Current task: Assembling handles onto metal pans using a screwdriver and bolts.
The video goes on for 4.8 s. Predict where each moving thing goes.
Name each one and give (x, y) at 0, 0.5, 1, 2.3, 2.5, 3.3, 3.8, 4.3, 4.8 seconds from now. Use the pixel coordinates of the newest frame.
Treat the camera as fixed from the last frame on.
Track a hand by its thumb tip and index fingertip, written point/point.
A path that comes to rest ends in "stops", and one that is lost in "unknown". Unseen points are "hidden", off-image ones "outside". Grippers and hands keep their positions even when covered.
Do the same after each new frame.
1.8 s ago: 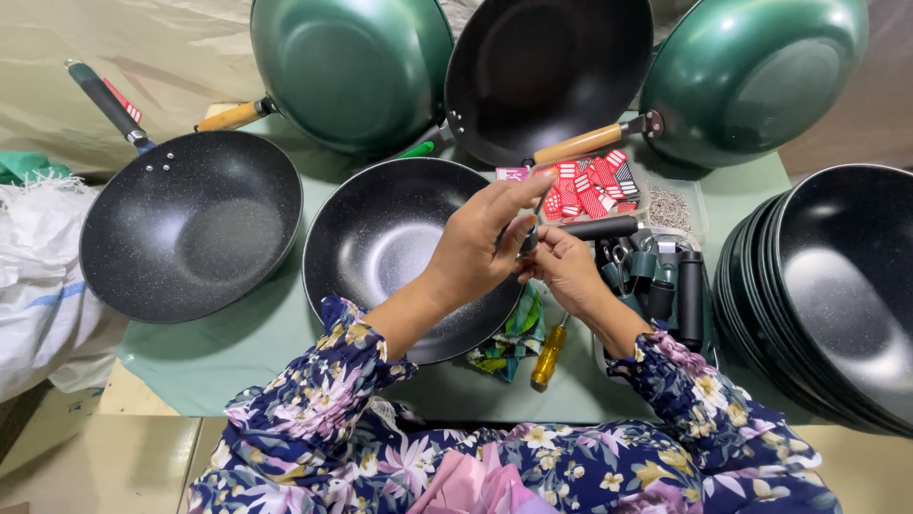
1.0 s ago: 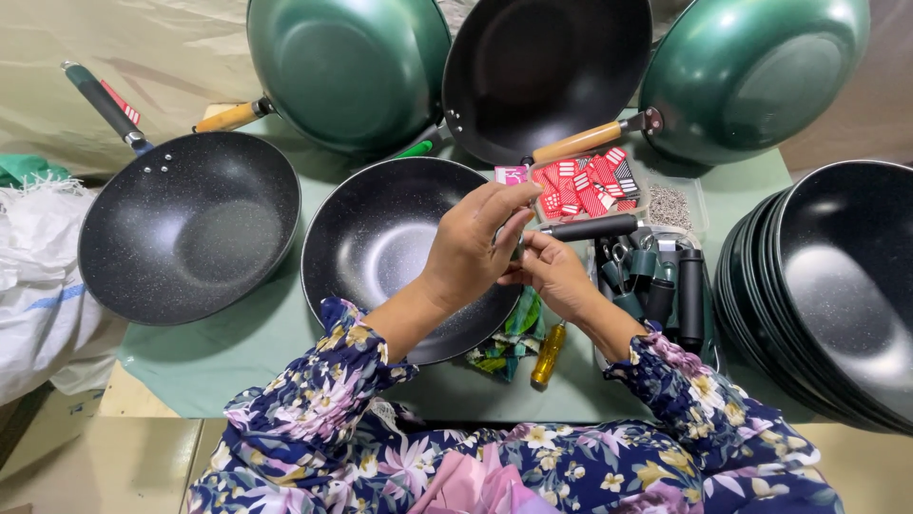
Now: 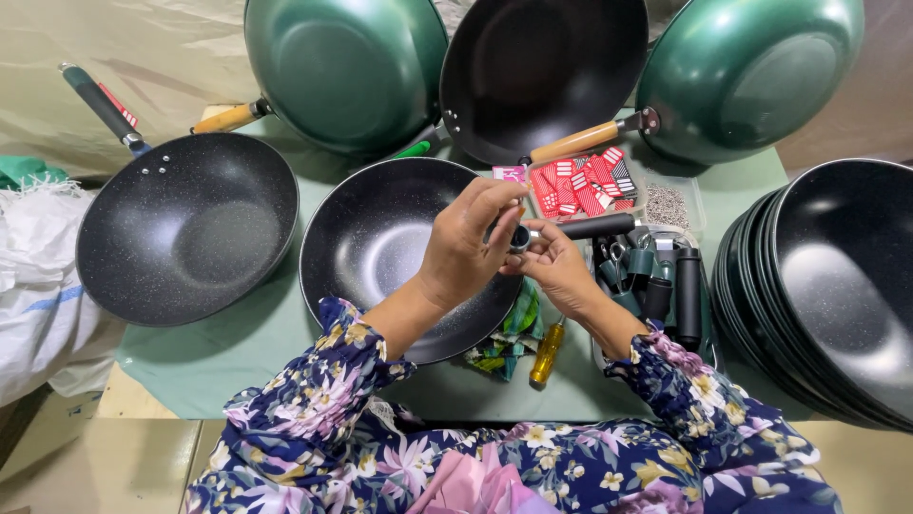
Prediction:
metal eye bolt with green end cap: (519, 236) (516, 232) (526, 211) (496, 199) (492, 193) (514, 227) (535, 204) (499, 209) (487, 195)
left hand: (517, 209)/(528, 185) (502, 196)/(507, 178) (462, 167)/(451, 152) (463, 203)/(466, 198) (455, 195)/(455, 189) (455, 162)/(458, 153) (447, 185)/(447, 170) (468, 224)/(475, 212) (454, 201)/(458, 192)
right hand: (511, 261)/(519, 227) (508, 257)/(515, 224) (540, 229)/(550, 202) (585, 199)/(587, 175) (587, 196)/(586, 174) (531, 237)/(524, 231) (566, 209)/(564, 200) (583, 202)/(586, 188) (584, 201)/(583, 191)

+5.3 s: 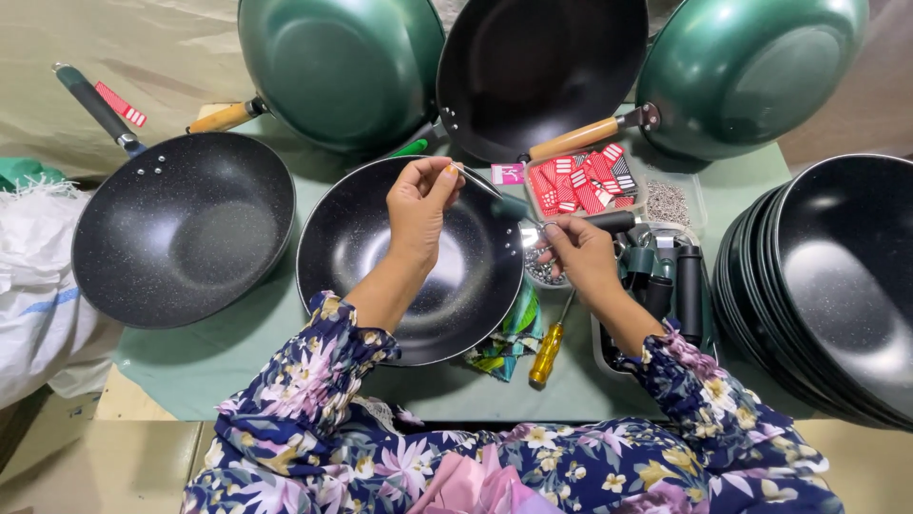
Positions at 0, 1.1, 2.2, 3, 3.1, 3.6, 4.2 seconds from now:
metal eye bolt with green end cap: (509, 207) (541, 212) (484, 186) (627, 198) (634, 198) (718, 183) (756, 181)
left hand: (454, 168)/(450, 162) (469, 223)/(470, 210) (447, 176)/(451, 167) (544, 183)/(543, 177) (555, 189)/(554, 183) (552, 248)/(546, 210) (539, 246)/(538, 232)
right hand: (549, 228)/(542, 224) (583, 202)/(576, 201) (550, 226)/(541, 227) (662, 187)/(656, 184) (661, 184)/(669, 184) (732, 174)/(776, 159) (756, 171)/(802, 143)

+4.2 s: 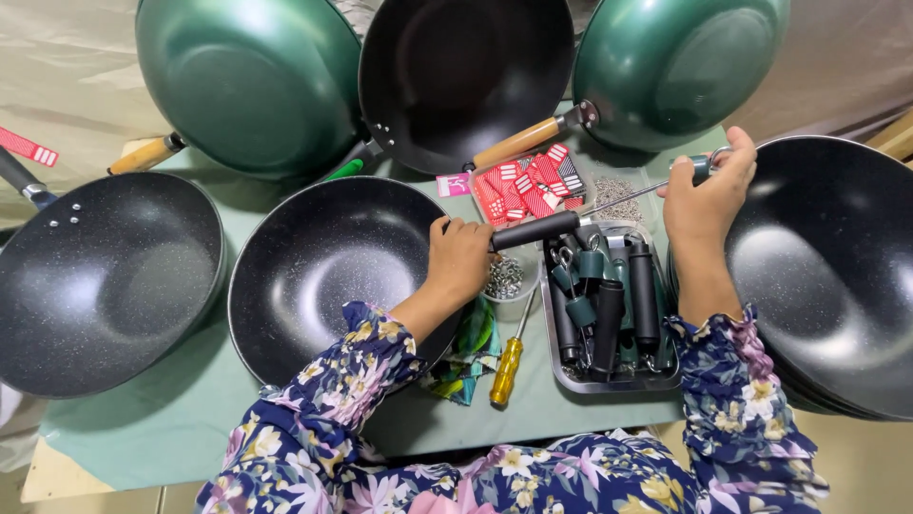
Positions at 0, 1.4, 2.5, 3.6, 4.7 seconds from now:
metal eye bolt with green end cap: (690, 173) (580, 207) stops
right hand: (689, 163)/(729, 131) (575, 199)/(589, 179) (578, 229)/(575, 201) stops

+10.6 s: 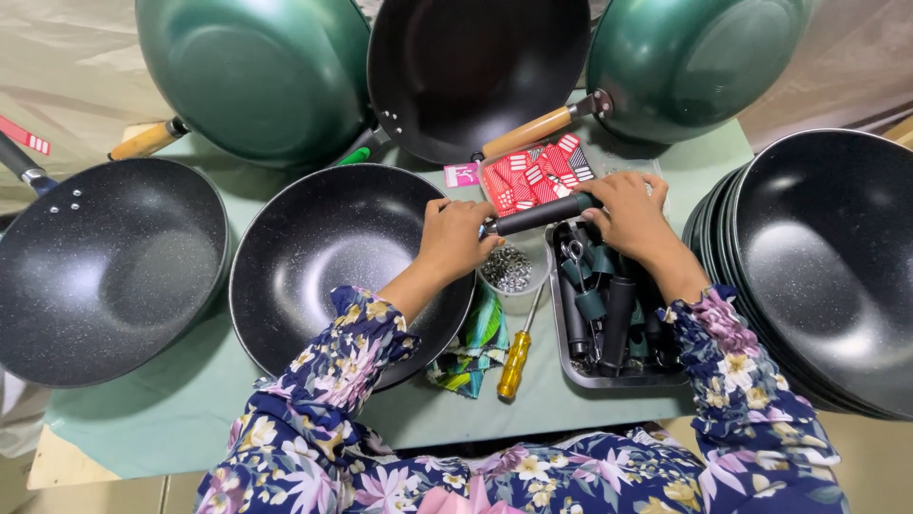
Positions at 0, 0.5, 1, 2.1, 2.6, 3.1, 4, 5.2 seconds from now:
right hand: (586, 212)/(580, 189) (585, 211)/(580, 189) (586, 213)/(581, 189) (586, 214)/(582, 189) (625, 193)/(629, 163) (629, 188)/(625, 184) (618, 187)/(613, 184) (620, 186)/(615, 184)

